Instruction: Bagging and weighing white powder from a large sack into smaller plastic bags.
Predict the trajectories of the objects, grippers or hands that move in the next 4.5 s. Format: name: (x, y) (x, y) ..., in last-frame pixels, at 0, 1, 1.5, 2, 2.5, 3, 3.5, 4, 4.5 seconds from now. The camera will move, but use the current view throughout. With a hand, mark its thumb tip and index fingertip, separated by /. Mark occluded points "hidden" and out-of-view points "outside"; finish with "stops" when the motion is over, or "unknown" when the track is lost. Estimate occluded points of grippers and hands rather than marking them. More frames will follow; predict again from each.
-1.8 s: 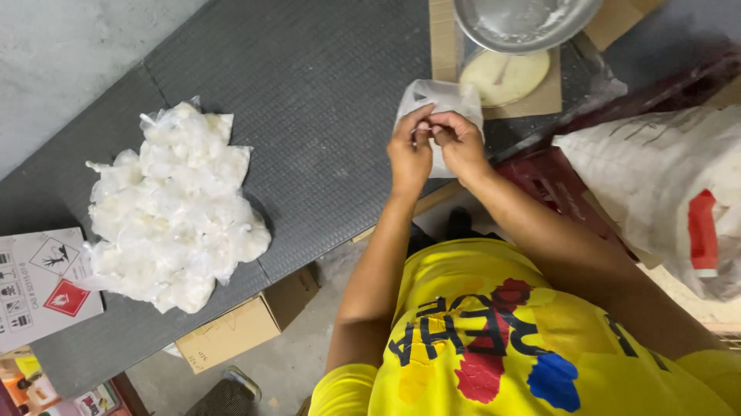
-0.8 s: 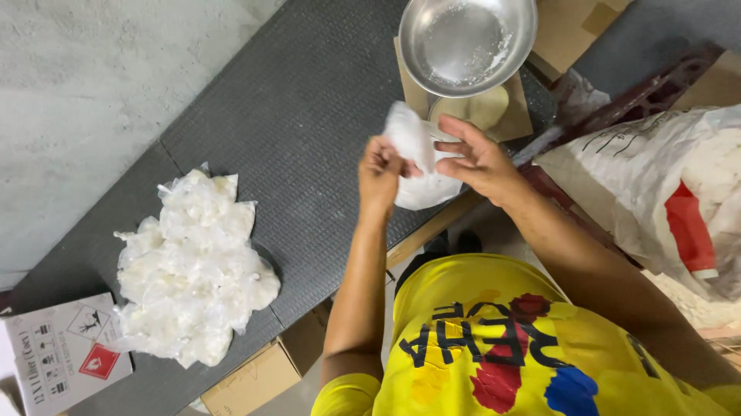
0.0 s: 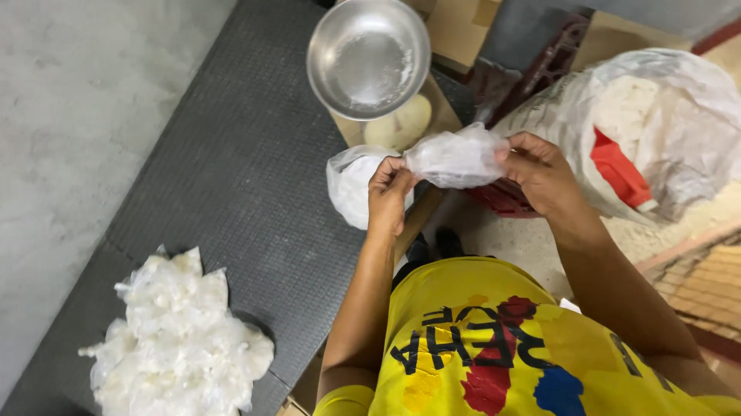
thin clear plastic bag: (456, 159) (509, 151) (512, 153) (454, 169) (472, 174) (457, 161) (461, 176) (484, 166) (419, 85)
left hand: (409, 168)/(410, 168) (412, 162)/(415, 162) (391, 165)/(392, 164) (440, 178)/(438, 143) (443, 165)/(415, 138) (425, 177)/(422, 161) (415, 168)/(415, 160) (454, 191)/(461, 181) (374, 115)/(378, 87)
right hand: (508, 151)/(506, 149) (596, 132)/(585, 116) (635, 122)/(646, 109) (456, 206)/(450, 194) (491, 166)/(489, 170) (499, 171)/(494, 164) (490, 172)/(482, 167) (523, 149)/(512, 139) (468, 78)/(456, 72)

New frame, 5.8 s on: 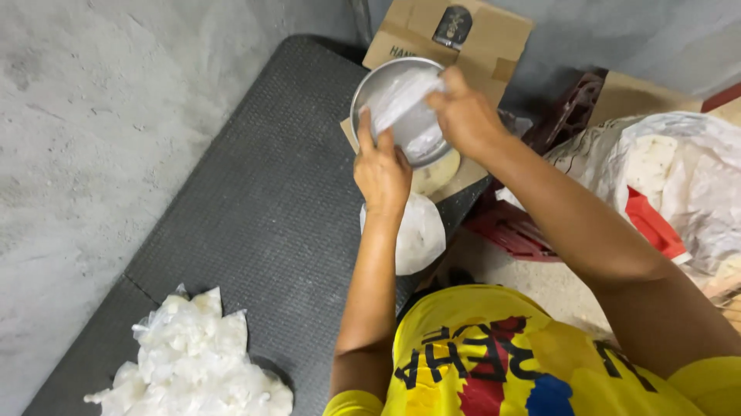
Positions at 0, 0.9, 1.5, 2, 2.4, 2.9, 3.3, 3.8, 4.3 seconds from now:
thin clear plastic bag: (405, 110) (403, 139) (403, 139) (403, 139) (403, 139) (403, 139) (403, 139) (403, 139) (377, 140)
red plastic scoop: (655, 224) (655, 224) (599, 210) (641, 217) (643, 208) (658, 216) (690, 239) (560, 226) (412, 144)
left hand: (389, 147)/(388, 127) (501, 198)/(499, 168) (591, 216)/(570, 179) (586, 218)/(562, 183) (598, 223)/(576, 187) (596, 222)/(572, 186) (572, 220)/(548, 184) (383, 178)/(372, 153) (361, 165)/(361, 141)
right hand: (444, 113)/(424, 100) (513, 198)/(510, 176) (609, 236)/(616, 212) (644, 234)/(660, 229) (643, 228)/(660, 224) (665, 239)/(680, 242) (722, 275)/(734, 269) (593, 246)/(606, 227) (421, 151)/(421, 130)

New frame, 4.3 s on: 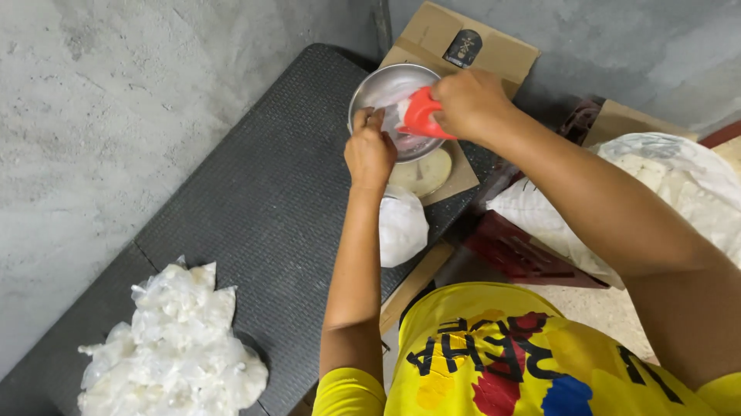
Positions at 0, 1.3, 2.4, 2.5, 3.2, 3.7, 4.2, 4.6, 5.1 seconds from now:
red plastic scoop: (426, 113) (705, 207) (618, 180) (609, 184) (623, 234) (609, 221) (612, 217) (680, 224) (573, 186)
left hand: (379, 134)/(381, 112) (541, 185)/(547, 153) (586, 229)/(578, 196) (585, 229)/(578, 195) (586, 230)/(576, 194) (587, 230)/(578, 196) (585, 232)/(576, 199) (596, 220)/(596, 182) (451, 172)/(440, 138)
right hand: (434, 121)/(436, 103) (730, 220)/(739, 222) (612, 199)/(623, 198) (605, 207)/(616, 205) (624, 251)/(637, 249) (602, 239)/(613, 237) (614, 237)/(623, 231) (688, 255)/(694, 246) (590, 215)/(607, 202)

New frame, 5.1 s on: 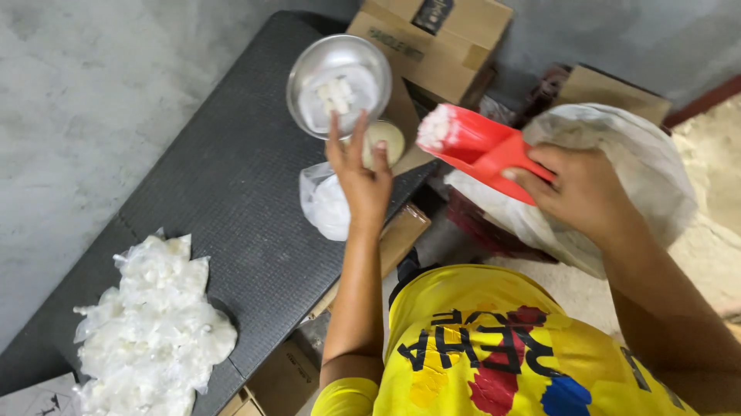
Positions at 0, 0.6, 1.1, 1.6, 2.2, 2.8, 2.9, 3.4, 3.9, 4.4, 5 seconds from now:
thin clear plastic bag: (339, 97) (329, 108) (339, 92) stops
red plastic scoop: (484, 150) (350, 89) (383, 79) (528, 119) (639, 195) (662, 169) (656, 191) (598, 217) (573, 198) (585, 192) (574, 206)
large white sack of powder: (596, 187) (596, 187) (596, 187) (596, 187) (586, 173) (630, 160) (602, 166) (577, 182) stops
left hand: (384, 145)/(365, 113) (334, 134)/(318, 110) (345, 125)/(319, 93) (431, 136)/(417, 97) (540, 213)/(515, 176) (588, 153)/(596, 123) (534, 169)/(539, 152) (534, 199)/(517, 160) (538, 206)/(525, 164) (531, 200)/(517, 156) (441, 174)/(422, 134)
right hand: (511, 177)/(529, 163) (365, 110)/(374, 107) (406, 101)/(427, 87) (555, 129)/(552, 144) (676, 212)/(660, 225) (680, 194)/(694, 197) (674, 208)/(689, 213) (604, 232)/(624, 231) (576, 213)/(594, 222) (596, 209)/(610, 213) (606, 228)/(626, 229)

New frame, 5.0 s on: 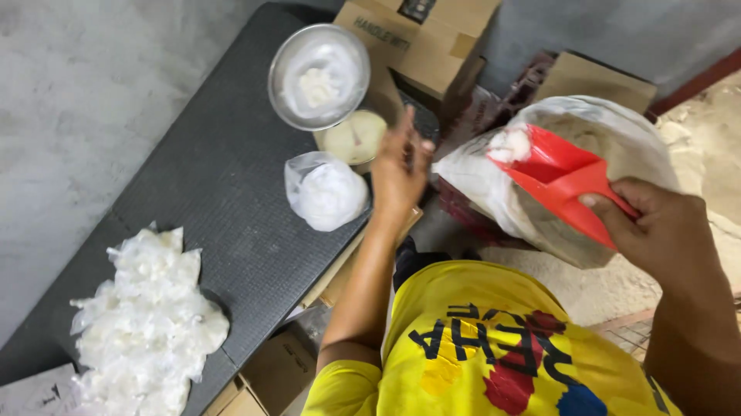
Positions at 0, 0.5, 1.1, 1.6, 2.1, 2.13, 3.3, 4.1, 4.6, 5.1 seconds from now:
thin clear plastic bag: (318, 81) (318, 81) (323, 82) (319, 50) stops
red plastic scoop: (558, 179) (385, 94) (324, 63) (349, 55) (573, 130) (585, 133) (544, 169) (521, 171) (518, 164) (545, 168)
left hand: (430, 149)/(411, 110) (314, 100)/(304, 77) (311, 100)/(311, 65) (296, 79)/(281, 47) (460, 139)/(458, 109) (466, 141)/(463, 110) (483, 161)/(476, 127) (488, 165)/(481, 129) (489, 168)/(483, 132) (485, 170)/(474, 134)
right hand: (588, 200)/(607, 201) (399, 93)/(436, 96) (340, 72)/(345, 72) (372, 69)/(379, 47) (606, 144)/(616, 154) (615, 149)/(625, 160) (553, 178)/(566, 185) (525, 181)/(539, 192) (521, 178)/(535, 188) (559, 184)/(569, 191)

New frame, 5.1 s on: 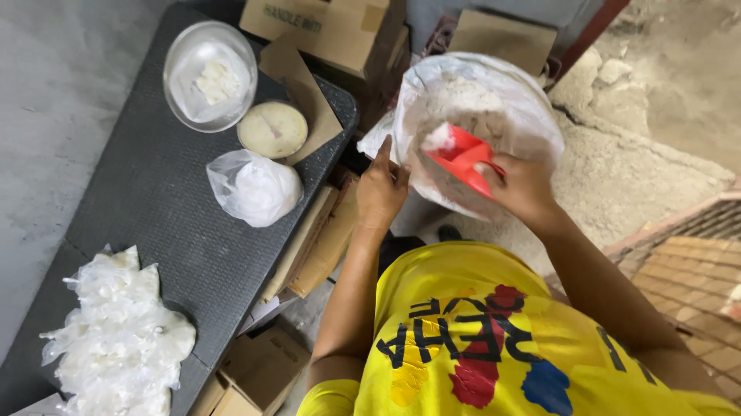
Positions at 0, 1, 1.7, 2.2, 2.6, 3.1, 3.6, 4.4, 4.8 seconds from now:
thin clear plastic bag: (211, 83) (193, 153) (175, 121) stops
red plastic scoop: (463, 155) (205, 163) (189, 140) (302, 156) (453, 167) (434, 149) (423, 139) (430, 163) (428, 148)
left hand: (407, 170)/(387, 137) (207, 188)/(176, 171) (185, 179)/(149, 157) (227, 181)/(192, 160) (353, 194)/(339, 165) (381, 193)/(364, 163) (379, 193)/(366, 163) stops
right hand: (478, 168)/(492, 172) (209, 164)/(234, 148) (205, 150)/(220, 133) (324, 163)/(346, 167) (485, 175)/(487, 185) (441, 155)/(456, 159) (429, 150)/(443, 152) (437, 175)/(452, 179) (432, 161)/(446, 164)

